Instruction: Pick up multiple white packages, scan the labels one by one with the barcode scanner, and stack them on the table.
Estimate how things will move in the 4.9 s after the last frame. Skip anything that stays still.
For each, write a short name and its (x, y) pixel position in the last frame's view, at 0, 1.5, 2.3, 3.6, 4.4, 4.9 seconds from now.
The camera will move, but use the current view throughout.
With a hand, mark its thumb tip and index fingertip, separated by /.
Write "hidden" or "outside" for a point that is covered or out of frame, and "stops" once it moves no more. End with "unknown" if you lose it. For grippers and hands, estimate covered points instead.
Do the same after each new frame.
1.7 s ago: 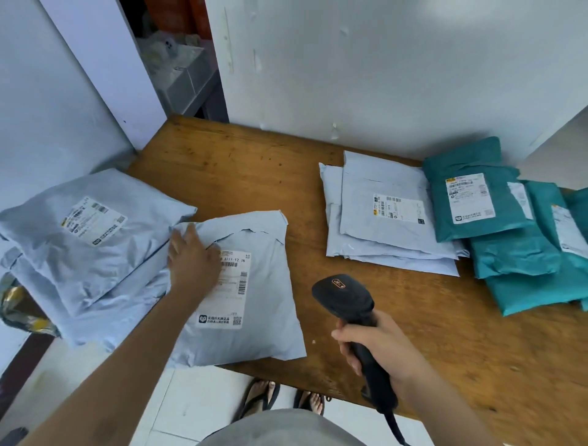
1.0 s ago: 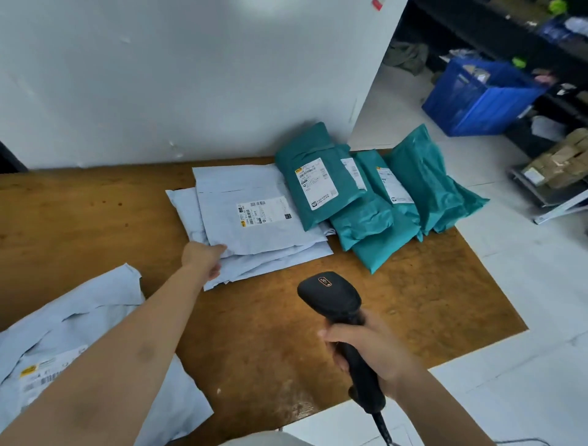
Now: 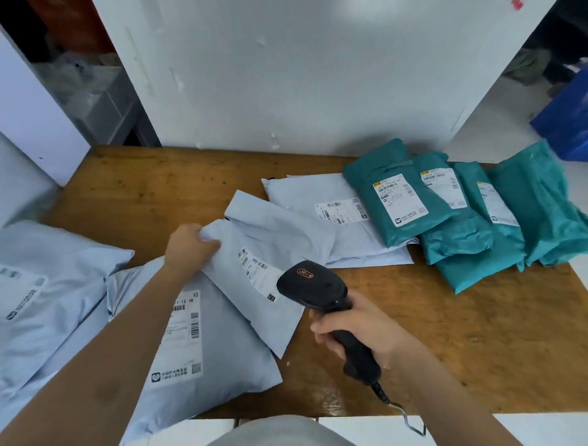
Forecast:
black barcode scanner: (333, 313) (374, 347) (372, 351) (333, 325) (361, 323) (455, 359)
white mailer package: (266, 262) (330, 298) (331, 297) (183, 277) (182, 295) (182, 295)
large white mailer package: (326, 211) (326, 211) (326, 211) (326, 211) (326, 211) (340, 213)
left hand: (220, 238)/(205, 244) (264, 266)/(260, 255) (279, 262)/(277, 257) (198, 339)/(206, 330) (279, 270)/(276, 253) (312, 235)/(306, 233)
right hand: (309, 328)/(314, 322) (346, 343)/(348, 339) (339, 344)/(344, 341) (299, 322)/(305, 321) (329, 318)/(334, 323) (420, 343)/(425, 344)

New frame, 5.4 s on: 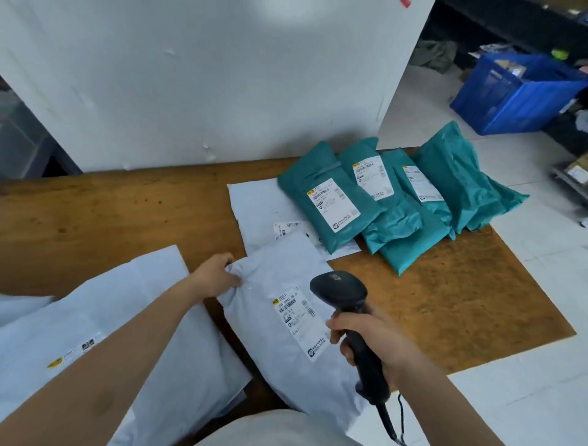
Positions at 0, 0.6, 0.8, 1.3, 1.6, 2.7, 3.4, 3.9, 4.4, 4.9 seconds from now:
black barcode scanner: (354, 326) (336, 357) (338, 358) (338, 366) (346, 369) (363, 357) (346, 337) (312, 344) (368, 316) (426, 291)
large white mailer package: (294, 326) (294, 321) (294, 321) (308, 318) (308, 316) (310, 319) (182, 327) (150, 353) (113, 330) (113, 330)
flat white mailer package: (276, 213) (276, 213) (276, 213) (276, 213) (276, 213) (276, 213) (276, 213) (276, 213) (276, 213) (306, 217)
left hand: (240, 280)/(233, 275) (234, 265)/(236, 259) (240, 267)/(216, 255) (260, 307)/(235, 302) (252, 309)/(219, 290) (269, 326)/(256, 328) (86, 324)/(85, 298) (94, 315)/(82, 289) (262, 268)/(252, 275) (281, 249)/(274, 239)
right hand: (327, 325)/(333, 322) (311, 360)/(315, 360) (312, 361)/(316, 361) (312, 371)/(317, 371) (321, 376)/(325, 374) (339, 365)/(341, 364) (317, 334)/(322, 334) (280, 340)/(284, 334) (336, 312)/(343, 314) (397, 292)/(400, 290)

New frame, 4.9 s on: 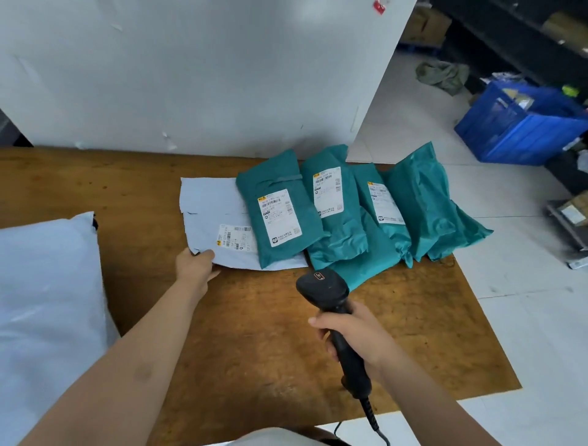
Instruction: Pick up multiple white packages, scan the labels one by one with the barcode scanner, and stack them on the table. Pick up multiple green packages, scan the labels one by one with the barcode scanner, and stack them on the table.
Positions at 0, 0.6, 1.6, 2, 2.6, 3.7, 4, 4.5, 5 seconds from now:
black barcode scanner: (339, 324) (265, 353) (236, 344) (242, 323) (220, 316) (311, 326) (296, 338) (292, 336) (305, 332)
flat white mailer package: (225, 223) (204, 332) (190, 333) outside outside outside stops
green mailer package: (278, 210) (278, 210) (278, 210) (278, 210) (278, 210) (252, 289) (250, 296) (251, 297) (214, 292)
left hand: (214, 254)/(211, 242) (153, 301)/(131, 293) (174, 304)/(168, 294) (18, 238)/(26, 228) (32, 289)/(6, 260) (243, 336)/(231, 332) (243, 331)/(230, 336) (242, 330)/(224, 329) (194, 308)/(189, 308)
right hand: (307, 321)/(313, 318) (236, 357)/(240, 354) (206, 341)/(211, 341) (216, 320)/(222, 323) (187, 318)/(196, 318) (282, 328)/(294, 329) (269, 339)/(278, 341) (264, 333)/(273, 338) (276, 323)/(285, 329)

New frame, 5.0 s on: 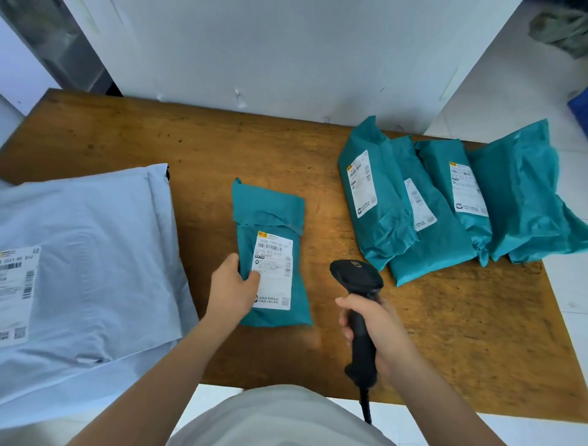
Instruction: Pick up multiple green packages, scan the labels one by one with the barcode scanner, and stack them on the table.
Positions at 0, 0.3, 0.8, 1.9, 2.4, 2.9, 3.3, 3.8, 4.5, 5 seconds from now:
black barcode scanner: (360, 315) (352, 309) (462, 323) (425, 328) (412, 327) (411, 333) (416, 336) (411, 329) (445, 312) (535, 337)
green mailer package: (270, 256) (226, 246) (223, 249) (223, 249) (223, 249) (223, 249) (223, 249) (223, 249) hidden hidden
long green mailer package: (377, 195) (377, 195) (377, 195) (355, 304) (348, 301) (346, 301) (345, 301) (250, 218) (235, 234) (235, 234)
left hand: (252, 268)/(248, 268) (238, 260)/(218, 216) (373, 213)/(344, 231) (348, 316)/(330, 305) (337, 310)/(327, 305) (345, 308)/(331, 301) (347, 310)/(333, 300) (240, 251)/(240, 237) (340, 219)/(329, 205) (392, 250)/(394, 253)
right hand: (332, 300)/(340, 307) (324, 297)/(331, 301) (429, 299)/(437, 312) (395, 323)/(409, 330) (381, 323)/(398, 337) (380, 328)/(393, 340) (385, 331)/(401, 345) (379, 325)/(393, 335) (413, 301)/(420, 307) (502, 314)/(505, 321)

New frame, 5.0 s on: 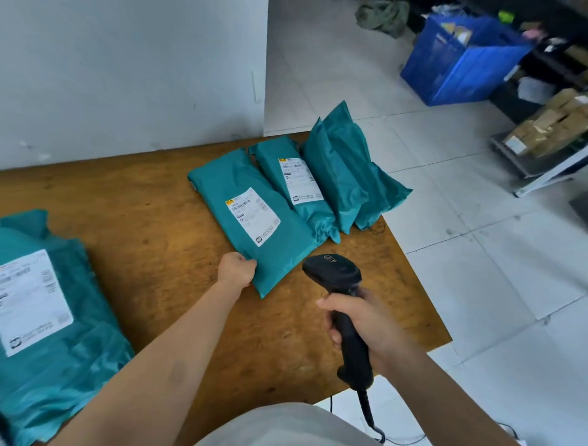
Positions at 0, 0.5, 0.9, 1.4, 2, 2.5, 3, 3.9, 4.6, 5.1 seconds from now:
black barcode scanner: (344, 311) (260, 338) (256, 338) (262, 338) (239, 347) (276, 339) (405, 300) (353, 301) (347, 304) (371, 302)
large green mailer package: (254, 219) (219, 313) (215, 316) (214, 314) outside (16, 320) stops
narrow green mailer package: (296, 187) (296, 187) (296, 187) (296, 187) (296, 187) (296, 187) (299, 191) (288, 280) (284, 282) (262, 289)
left hand: (250, 262)/(249, 265) (190, 359)/(179, 385) (179, 342)/(169, 345) (201, 320)/(197, 315) outside (156, 248)/(142, 224) (316, 227)/(294, 234) (295, 347)/(282, 357) (298, 309)/(258, 308) (270, 277)/(254, 284)
right hand: (315, 302)/(320, 306) (229, 342)/(241, 345) (223, 342)/(234, 345) (231, 338)/(242, 342) (205, 349)/(217, 356) (244, 330)/(255, 338) (376, 287)/(386, 298) (323, 303)/(337, 308) (320, 307)/(328, 310) (340, 302)/(354, 309)

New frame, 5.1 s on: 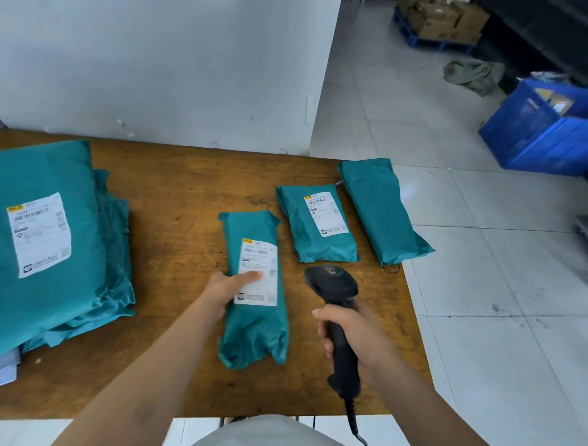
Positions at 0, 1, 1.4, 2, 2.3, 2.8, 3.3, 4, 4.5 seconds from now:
black barcode scanner: (338, 322) (386, 310) (333, 306) (315, 295) (316, 296) (317, 298) (319, 301) (313, 303) (324, 296)
narrow green mailer package: (254, 285) (198, 265) stops
small green mailer package: (318, 223) (312, 238) (285, 282) (281, 280) (281, 280) (281, 279) (281, 280) (280, 280) (269, 261)
left hand: (264, 276)/(250, 280) (295, 267)/(293, 267) (280, 298)/(269, 295) (284, 287)/(274, 287) (283, 286)/(275, 286) (283, 286)/(276, 286) (283, 286)/(275, 286) (282, 288)/(276, 287) (262, 268)/(269, 258)
right hand: (309, 312)/(319, 322) (357, 293)/(362, 299) (306, 299)/(310, 302) (292, 292)/(297, 292) (291, 294)/(295, 293) (292, 296)/(295, 295) (292, 299)/(295, 296) (288, 301)/(294, 304) (298, 288)/(303, 287)

